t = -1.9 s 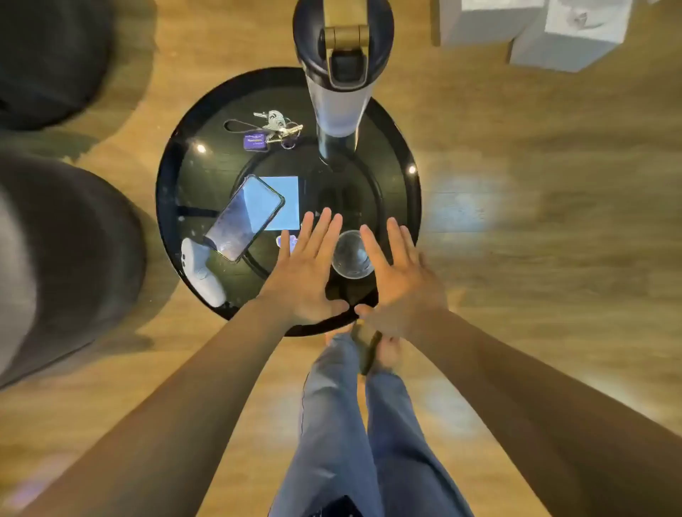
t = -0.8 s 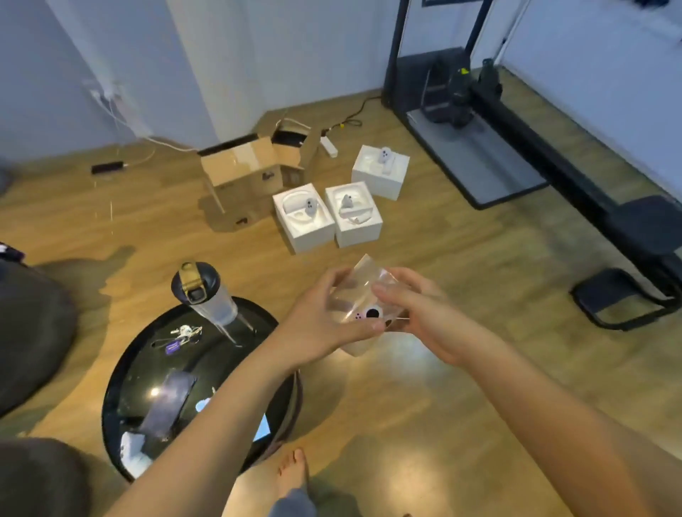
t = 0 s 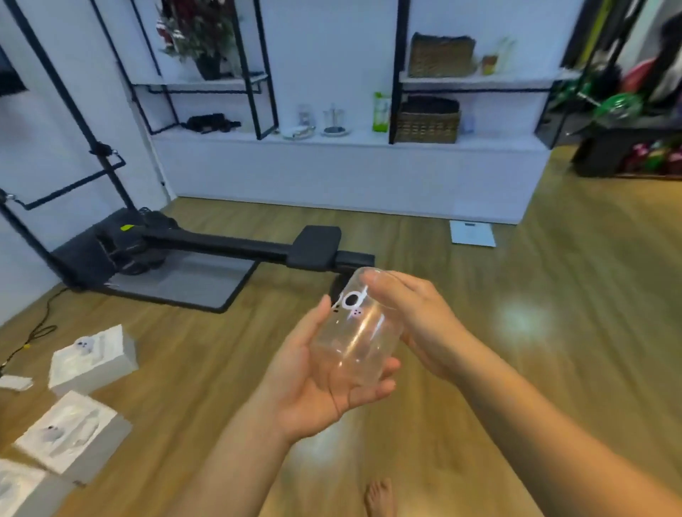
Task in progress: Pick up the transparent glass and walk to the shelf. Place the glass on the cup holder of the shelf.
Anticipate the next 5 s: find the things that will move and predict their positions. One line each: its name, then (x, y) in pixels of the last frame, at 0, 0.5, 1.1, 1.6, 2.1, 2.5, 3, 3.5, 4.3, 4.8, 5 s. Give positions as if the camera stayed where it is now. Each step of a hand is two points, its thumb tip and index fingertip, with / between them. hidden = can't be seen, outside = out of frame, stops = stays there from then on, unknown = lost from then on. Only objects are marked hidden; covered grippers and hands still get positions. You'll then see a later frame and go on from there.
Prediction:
clear glass with printed face: (358, 326) (519, 180) (491, 124) (506, 110) (487, 83) (427, 81) (382, 82) (348, 76) (320, 96) (320, 112) (320, 112)
left hand: (350, 299)/(384, 319) (518, 183)/(503, 170) (498, 120)/(480, 117) (512, 116)/(498, 115) (485, 82)/(475, 89) (431, 78)/(415, 82) (383, 78)/(373, 83) (353, 82)/(344, 77) (320, 103)/(319, 98) (317, 115)/(319, 114) (317, 115)/(320, 114)
right hand: (371, 274)/(362, 284) (535, 164)/(503, 193) (495, 119)/(475, 148) (509, 97)/(508, 106) (493, 76)/(489, 88) (431, 78)/(423, 98) (382, 81)/(377, 84) (346, 79)/(341, 78) (319, 102)/(318, 97) (321, 117)/(321, 113) (321, 118)/(322, 113)

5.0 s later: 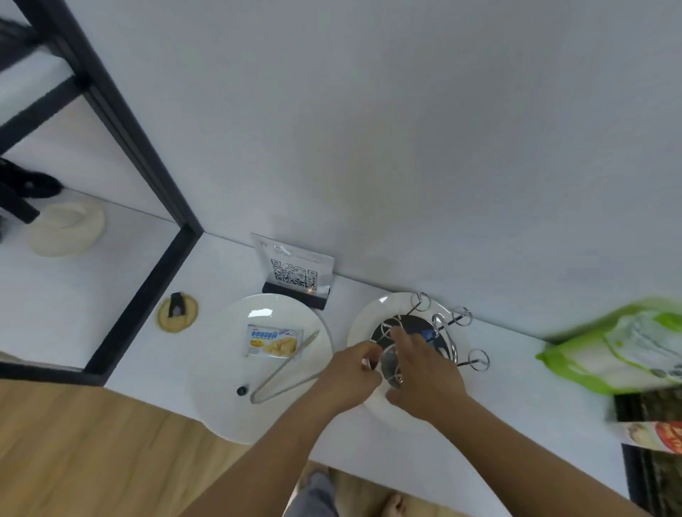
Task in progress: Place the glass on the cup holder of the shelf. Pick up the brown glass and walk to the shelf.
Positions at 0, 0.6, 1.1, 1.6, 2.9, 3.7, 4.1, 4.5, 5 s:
left hand: (375, 372)/(386, 351) (397, 341)/(404, 315) (484, 313)/(492, 280) outside unknown
right hand: (391, 394)/(392, 336) (413, 383)/(408, 328) (509, 352)/(517, 307) outside unknown

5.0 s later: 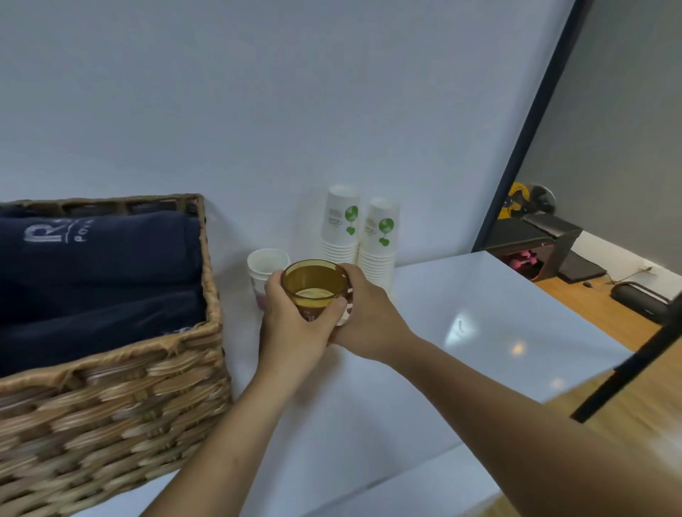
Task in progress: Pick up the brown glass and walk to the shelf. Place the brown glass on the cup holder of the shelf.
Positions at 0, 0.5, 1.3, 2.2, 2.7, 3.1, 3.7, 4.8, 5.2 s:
amber glass with brown band: (314, 290) (405, 374) hidden hidden hidden hidden hidden outside outside
left hand: (343, 301)/(290, 266) (441, 369)/(367, 325) unknown
right hand: (309, 331)/(326, 270) (389, 415)/(411, 301) unknown

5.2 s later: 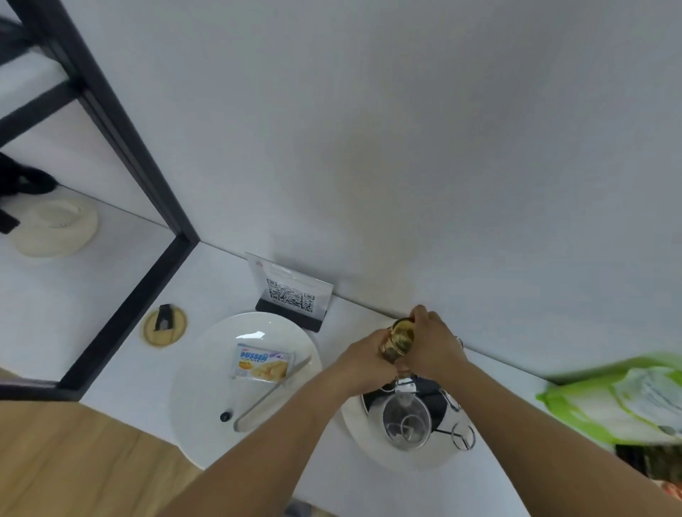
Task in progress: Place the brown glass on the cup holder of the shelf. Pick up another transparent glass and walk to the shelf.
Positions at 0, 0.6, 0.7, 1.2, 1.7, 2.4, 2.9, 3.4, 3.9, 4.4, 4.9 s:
left hand: (401, 375)/(402, 338) (372, 345)/(374, 308) (365, 329)/(368, 291) (182, 335)/(157, 264) outside outside outside outside outside outside outside
right hand: (398, 364)/(412, 325) (400, 352)/(403, 298) (397, 323)/(404, 269) (297, 263)/(286, 192) (112, 311)/(80, 212) outside outside outside outside outside outside

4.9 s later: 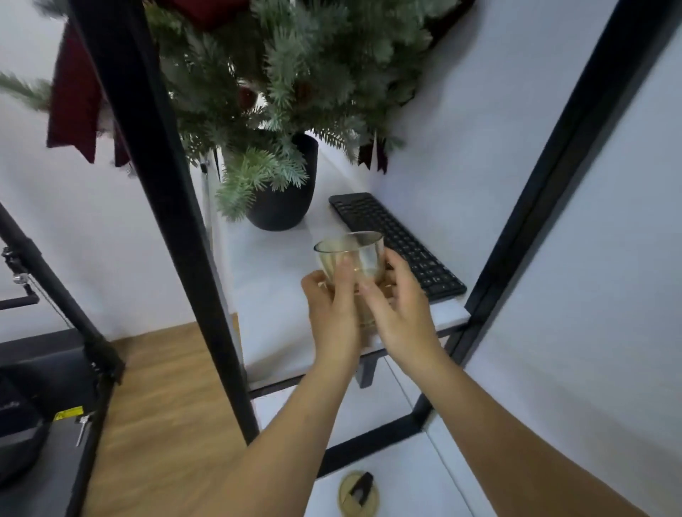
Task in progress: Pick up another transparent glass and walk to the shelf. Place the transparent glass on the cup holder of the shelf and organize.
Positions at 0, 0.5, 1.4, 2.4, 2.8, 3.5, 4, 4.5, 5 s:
smoky transparent ridged glass: (353, 272) outside hidden hidden hidden hidden hidden hidden hidden
left hand: (346, 256)/(339, 269) (662, 508)/outside unknown
right hand: (359, 279)/(370, 248) outside unknown

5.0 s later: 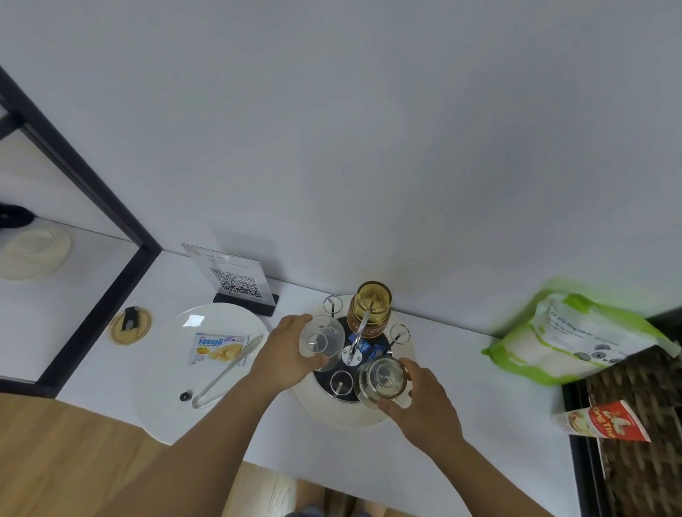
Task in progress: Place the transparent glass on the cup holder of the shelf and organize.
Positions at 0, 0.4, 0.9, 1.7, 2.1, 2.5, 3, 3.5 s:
amber glass with brown band: (370, 308) (370, 308) (370, 308) (370, 308) (370, 308) (370, 308) (392, 333) (390, 333)
smoky transparent ridged glass: (384, 382) (386, 383) (390, 382) (352, 369) (366, 363) (330, 362) stops
left hand: (327, 358)/(313, 318) (326, 364)/(308, 328) (326, 372)/(309, 333) (355, 390)/(349, 375) (356, 382)/(357, 367) (347, 383)/(351, 368) (311, 355)/(322, 343) (312, 353)/(325, 339)
right hand: (375, 398)/(399, 359) (378, 397)/(405, 360) (377, 394)/(408, 360) (374, 395)/(397, 350) (371, 392)/(391, 352) (379, 343)/(398, 311) (383, 346)/(401, 314) (380, 347)/(396, 308)

